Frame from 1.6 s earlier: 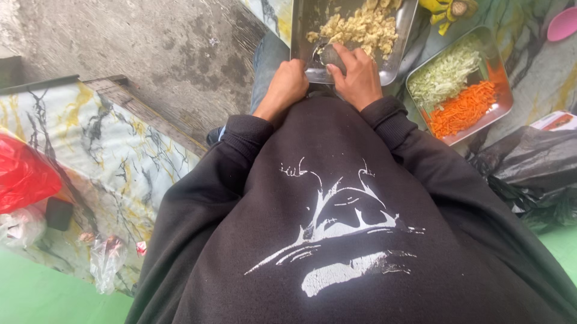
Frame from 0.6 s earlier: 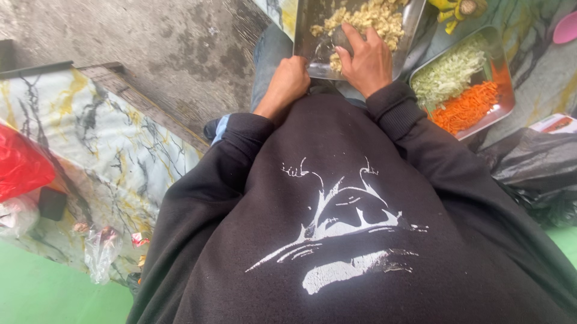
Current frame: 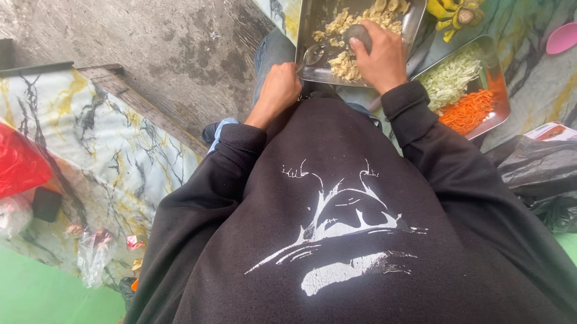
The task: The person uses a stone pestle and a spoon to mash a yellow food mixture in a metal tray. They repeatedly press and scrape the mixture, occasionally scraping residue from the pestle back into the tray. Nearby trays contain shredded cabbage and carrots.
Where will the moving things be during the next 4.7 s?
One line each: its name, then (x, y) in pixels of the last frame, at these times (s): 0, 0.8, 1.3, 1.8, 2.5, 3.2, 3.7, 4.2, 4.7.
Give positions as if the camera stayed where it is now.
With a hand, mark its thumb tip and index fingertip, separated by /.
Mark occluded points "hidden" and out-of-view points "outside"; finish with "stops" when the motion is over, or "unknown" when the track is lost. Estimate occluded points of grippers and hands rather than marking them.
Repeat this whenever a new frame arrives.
dark stone pestle: (358, 38) (367, 63) (375, 67) stops
metal spoon: (310, 57) (313, 57) (315, 57) outside (337, 16) (316, 1) (319, 6) (322, 10) (324, 14)
left hand: (293, 74)/(295, 75) (297, 61)/(300, 42) (297, 67)/(296, 66) (298, 32)/(295, 12) (309, 41)/(320, 20) (293, 35)/(298, 10) (297, 47)/(306, 19) (287, 42)/(291, 16) (295, 51)/(302, 30)
right hand: (355, 41)/(363, 23) (363, 67)/(373, 46) (371, 69)/(382, 49) stops

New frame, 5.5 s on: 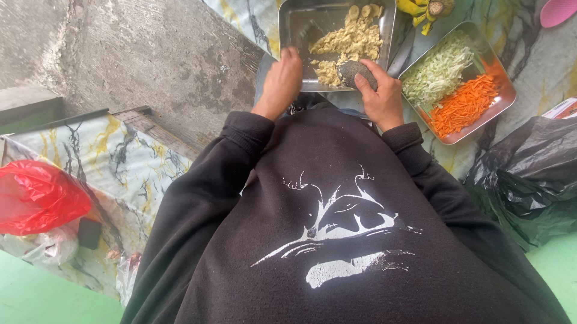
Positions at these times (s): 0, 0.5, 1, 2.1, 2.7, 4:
dark stone pestle: (356, 74) (354, 76) (354, 77) (356, 78) (355, 77) (364, 90)
metal spoon: (297, 29) (289, 26) (281, 51) (294, 41) (294, 50) hidden
left hand: (288, 69)/(288, 53) (273, 55)/(271, 41) (263, 37)/(263, 41) (270, 31)/(277, 28) (281, 76)/(279, 76) (304, 78)/(303, 76)
right hand: (355, 75)/(361, 60) (354, 76)/(360, 62) (354, 79)/(360, 64) (355, 81)/(361, 66) (355, 79)/(362, 64) (365, 93)/(372, 78)

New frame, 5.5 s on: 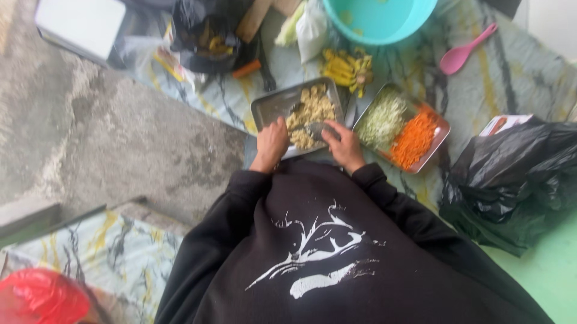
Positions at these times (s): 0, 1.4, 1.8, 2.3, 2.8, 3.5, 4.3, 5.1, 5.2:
dark stone pestle: (322, 131) (337, 126) stops
metal spoon: (294, 110) (291, 122) (292, 112) (293, 99) (291, 100) (296, 103) (297, 102) (309, 99) (307, 100)
left hand: (282, 132)/(280, 129) (266, 134)/(272, 129) (282, 105)/(283, 105) (276, 103)/(279, 105) (273, 105)/(275, 103) (279, 112)/(281, 108) (285, 114)/(287, 109) (297, 111)/(300, 106) (299, 109)/(299, 109)
right hand: (323, 134)/(325, 123) (343, 126)/(343, 118) (344, 127)/(344, 119) (344, 128)/(345, 120) (342, 129)/(343, 120) stops

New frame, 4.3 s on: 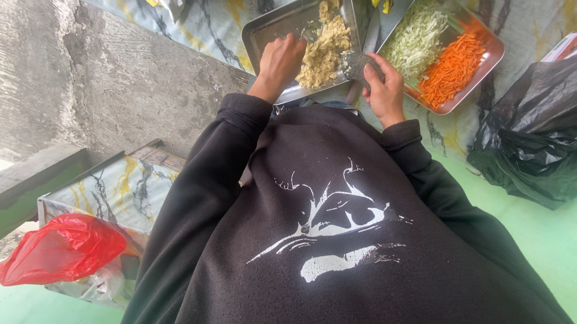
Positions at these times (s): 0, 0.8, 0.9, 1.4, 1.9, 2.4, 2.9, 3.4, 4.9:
metal spoon: (310, 34) (325, 28) (323, 29) (329, 25) (333, 9) (332, 16) (332, 23) (334, 22) (300, 39)
left hand: (297, 52)/(299, 45) (311, 47)/(315, 39) (313, 43)/(313, 43) (315, 40)/(315, 41) (316, 31)/(317, 29) (309, 34)/(311, 34) (311, 46)/(322, 34) (314, 43)/(326, 25) (281, 53)/(291, 43)

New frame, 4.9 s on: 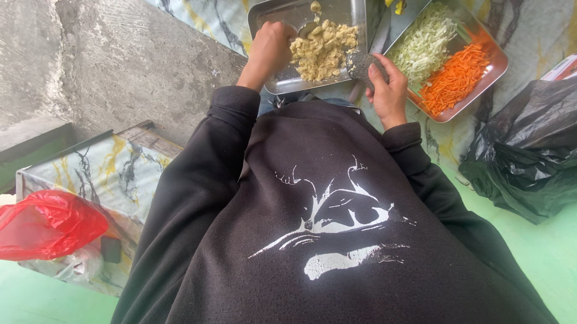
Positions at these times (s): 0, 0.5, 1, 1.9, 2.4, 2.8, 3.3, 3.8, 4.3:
dark stone pestle: (363, 67) (349, 59) (297, 24) (309, 9) (303, 29) (343, 38) (335, 27) (317, 26) (316, 22)
metal spoon: (304, 30) (293, 25) (287, 34) (288, 32) (287, 33) (288, 11) (297, 25) (297, 27) (289, 29)
left hand: (282, 42)/(294, 33) (267, 41)/(277, 31) (273, 48)/(280, 42) (276, 49)/(279, 38) (273, 49)/(278, 37) (276, 38)/(283, 22) (277, 44)/(286, 31) (280, 45)/(286, 34) (275, 51)/(280, 39)
right hand: (369, 66)/(371, 54) (350, 62)/(354, 44) (296, 37)/(296, 10) (311, 14)/outside (305, 38)/(302, 14) (344, 41)/(348, 23) (336, 36)/(338, 12) (317, 33)/(319, 10) (317, 30)/(319, 7)

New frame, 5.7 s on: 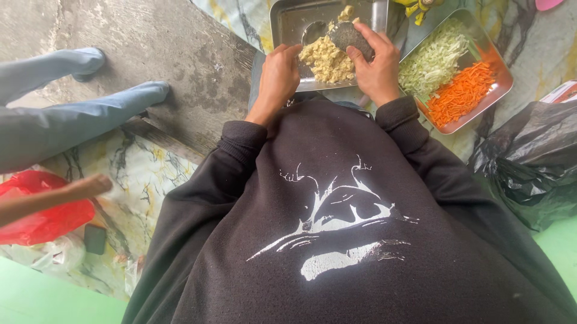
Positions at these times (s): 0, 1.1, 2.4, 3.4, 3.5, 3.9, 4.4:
dark stone pestle: (350, 39) (364, 43) (358, 53) (360, 52) (359, 51) (356, 52) (351, 56)
metal spoon: (311, 34) (334, 28) (336, 28) (333, 19) (340, 25) (329, 20) (324, 23)
left hand: (293, 56)/(300, 42) (305, 58)/(319, 35) (301, 61)/(316, 42) (299, 55)/(310, 37) (303, 60)/(316, 41) (297, 55)/(308, 35) (295, 54)/(305, 33)
right hand: (347, 49)/(356, 24) (357, 56)/(371, 31) (359, 77)/(349, 70) (364, 75)/(351, 70) (362, 77)/(350, 70) (354, 83)/(348, 72) (356, 81)/(344, 75)

